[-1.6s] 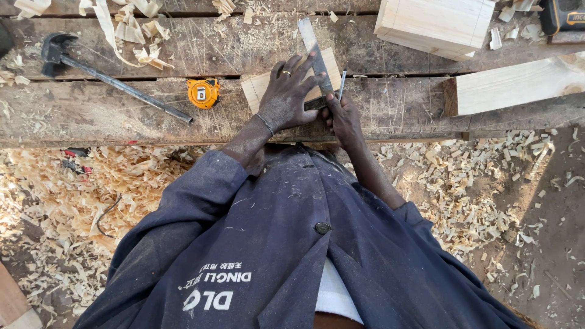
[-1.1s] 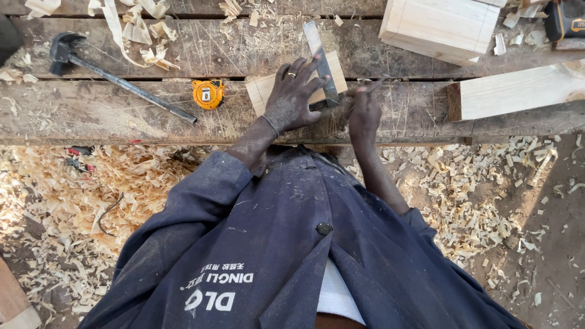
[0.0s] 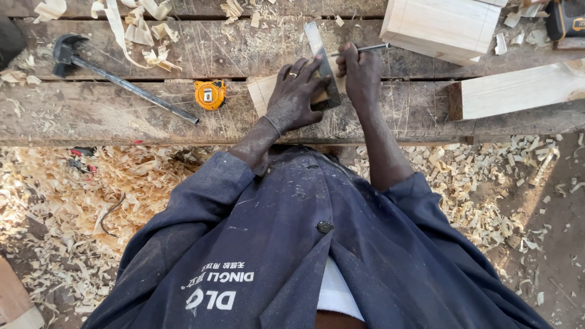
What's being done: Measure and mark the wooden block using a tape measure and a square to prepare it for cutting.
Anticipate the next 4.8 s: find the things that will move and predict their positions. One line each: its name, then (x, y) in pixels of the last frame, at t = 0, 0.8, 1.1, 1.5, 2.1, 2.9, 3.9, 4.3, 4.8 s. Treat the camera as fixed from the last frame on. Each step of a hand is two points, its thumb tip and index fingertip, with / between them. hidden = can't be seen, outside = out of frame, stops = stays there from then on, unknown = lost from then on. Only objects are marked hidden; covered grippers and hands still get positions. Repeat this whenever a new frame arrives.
metal try square: (324, 71) (325, 69) (324, 70) (323, 72) (351, 66) (315, 53) (321, 58) (323, 63) (325, 64)
slim silver and black pen: (359, 50) (364, 93) (353, 37) (362, 82) (369, 90) (340, 77) (349, 89) stops
left hand: (322, 117)/(328, 77) (322, 113)/(329, 77) (319, 114)/(324, 83) (318, 115)/(326, 82) (327, 116)/(312, 66) (309, 86)/(312, 58) (313, 102)/(326, 90) (314, 107)/(330, 87) (316, 107)/(334, 84)
right hand: (350, 45)/(338, 52) (352, 92)/(350, 97) (339, 49)/(342, 63) (353, 75)/(348, 77) (358, 95)/(353, 102) (329, 82)/(324, 88) (332, 92)/(333, 96) stops

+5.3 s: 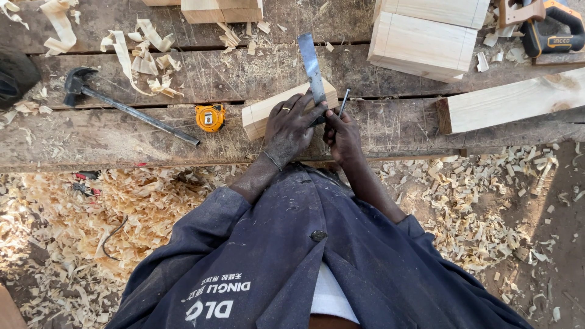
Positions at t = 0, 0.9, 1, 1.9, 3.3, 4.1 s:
pale wooden block with marked lines: (289, 110) (290, 110) (289, 109) (289, 106) (283, 97) (289, 110)
metal try square: (315, 86) (317, 86) (316, 86) (315, 81) (306, 66) (331, 88)
slim silver and black pen: (343, 106) (343, 106) (342, 106) (371, 106) (351, 100) (339, 135)
left hand: (309, 126)/(325, 104) (311, 127)/(325, 106) (310, 127)/(325, 106) (311, 119)/(324, 102) (305, 111)/(316, 89) (304, 121)/(290, 81)
right hand: (328, 111)/(329, 114) (329, 111)/(329, 112) (329, 112)/(328, 113) (360, 97)/(353, 103) (338, 91)/(336, 90) (333, 116)/(327, 108)

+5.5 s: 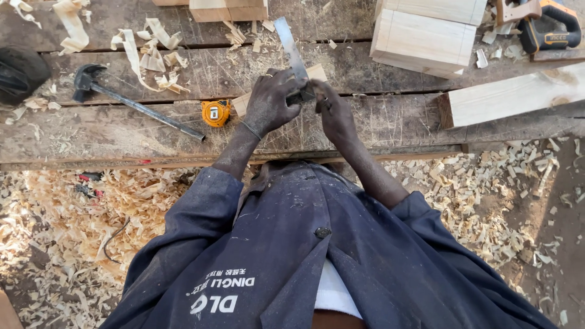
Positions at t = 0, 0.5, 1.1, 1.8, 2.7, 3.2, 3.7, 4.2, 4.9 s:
pale wooden block with marked lines: (279, 90) (279, 90) (280, 91) (278, 91) (279, 90) (290, 106) stops
metal try square: (297, 64) (302, 64) (302, 64) (300, 62) (303, 61) (345, 85) (320, 94) (317, 94) (316, 91)
slim silver and black pen: hidden (362, 100) (364, 98) (337, 95) (330, 94) (366, 134) (348, 126) (338, 128) (338, 127)
left hand: (297, 105)/(304, 87) (305, 108)/(310, 84) (306, 108)/(311, 83) (306, 106)/(311, 84) (306, 106)/(308, 86) (306, 120)/(299, 89) (309, 124)/(307, 95) (315, 133)/(321, 101) (315, 133)/(321, 102)
right hand: (317, 96)/(313, 83) (381, 84)/(355, 85) (380, 87)/(354, 91) (334, 91)/(331, 89) (328, 90)/(330, 95) (360, 114)/(352, 116) (337, 120)/(330, 123) (327, 118)/(322, 126) (328, 116)/(323, 125)

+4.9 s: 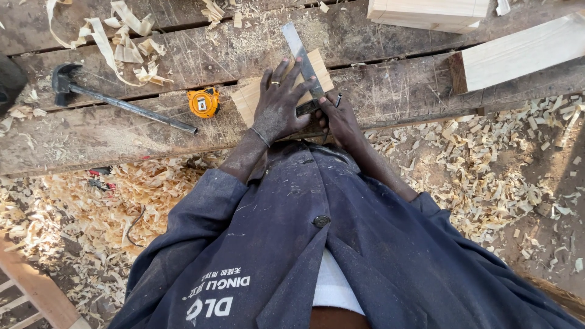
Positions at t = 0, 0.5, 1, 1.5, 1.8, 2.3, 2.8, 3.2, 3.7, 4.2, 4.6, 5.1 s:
pale wooden block with marked lines: (282, 89) (282, 88) (282, 89) (284, 97) (283, 94) (283, 91) (283, 88) (282, 89) (282, 88) (283, 89) (284, 89) (305, 81)
metal try square: (307, 69) (305, 61) (298, 38) (295, 32) (291, 26) (289, 25) (291, 36) (298, 54) (302, 70) (304, 76) (350, 64) (353, 84)
slim silver and black pen: (335, 108) (353, 105) (344, 48) (341, 61) (340, 60) (340, 62) (352, 70) (352, 85) (327, 17) (345, 91) (380, 79) (380, 81)
left hand: (310, 116)/(314, 81) (307, 116)/(314, 82) (310, 115)/(314, 79) (309, 103)/(315, 85) (309, 97)/(317, 81) (312, 95)/(317, 77) (311, 109)/(312, 81) (313, 112)/(316, 79) (314, 121)/(317, 84) (312, 117)/(317, 80) (298, 127)/(286, 70) (303, 88)/(294, 67)
right hand: (322, 97)/(317, 107) (353, 78)/(339, 89) (327, 36)/(333, 42) (325, 43)/(329, 49) (325, 43)/(329, 50) (323, 47)/(324, 51) (334, 74)/(332, 79) (333, 84)/(332, 89) (309, 27)/(309, 33) (338, 99)/(334, 116) (364, 89)/(362, 94) (328, 97)/(325, 96)

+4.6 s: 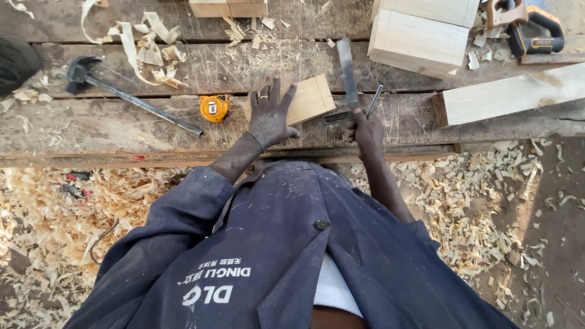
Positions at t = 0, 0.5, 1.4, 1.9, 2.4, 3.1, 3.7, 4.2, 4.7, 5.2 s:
pale wooden block with marked lines: (289, 102) (309, 97) (362, 85) (383, 33) (403, 57) (395, 89) (409, 87) stops
metal try square: (350, 84) (352, 97) (348, 78) stops
slim silver and black pen: (372, 104) (373, 105) (375, 107) (397, 58) (404, 80) (396, 103) (387, 91) (330, 75) (352, 119) (348, 100)
plain pale wooden block: hidden outside outside outside outside outside outside outside outside (280, 75)
left hand: (298, 137)/(293, 85) (308, 98)/(300, 84) (289, 91)/(301, 87) (270, 105)/(272, 98) (281, 103)/(282, 96) (292, 102)/(292, 98) (280, 103)/(280, 101) (277, 36)/(265, 30) outside (266, 100)/(255, 78)
right hand: (359, 111)/(356, 116) (328, 112)/(324, 113) (352, 110)/(354, 120) (374, 58)/(371, 72) (384, 68)/(377, 80) (376, 93)/(370, 107) (370, 97)/(367, 107) (317, 89)/(319, 86) (340, 130)/(339, 129) (334, 113)/(335, 103)

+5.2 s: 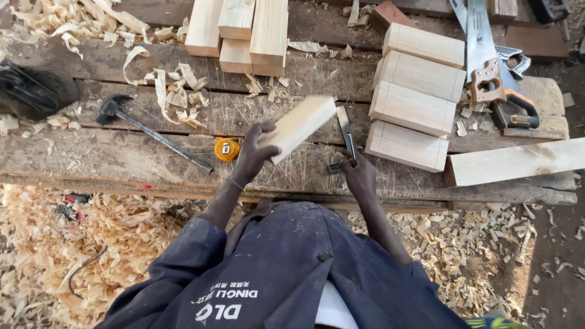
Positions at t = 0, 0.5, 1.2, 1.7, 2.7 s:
metal try square: (347, 139) (352, 143) (342, 137) (325, 123) (291, 143)
slim silver and black pen: (352, 152) (341, 165) (356, 148) (308, 130) (339, 160)
plain pale wooden block: (296, 128) (287, 155) (288, 150) stops
orange tape measure: (227, 149) (227, 149) (213, 138) (193, 121) (193, 121)
left hand: (281, 147)/(272, 126) (253, 177)/(276, 147) (215, 150)/(217, 128) (301, 146)/(298, 141) (263, 136)/(266, 133)
right hand: (339, 163)/(341, 153) (344, 174)/(340, 162) (337, 154)/(345, 145) (291, 141)/(300, 127) (331, 148)/(331, 138)

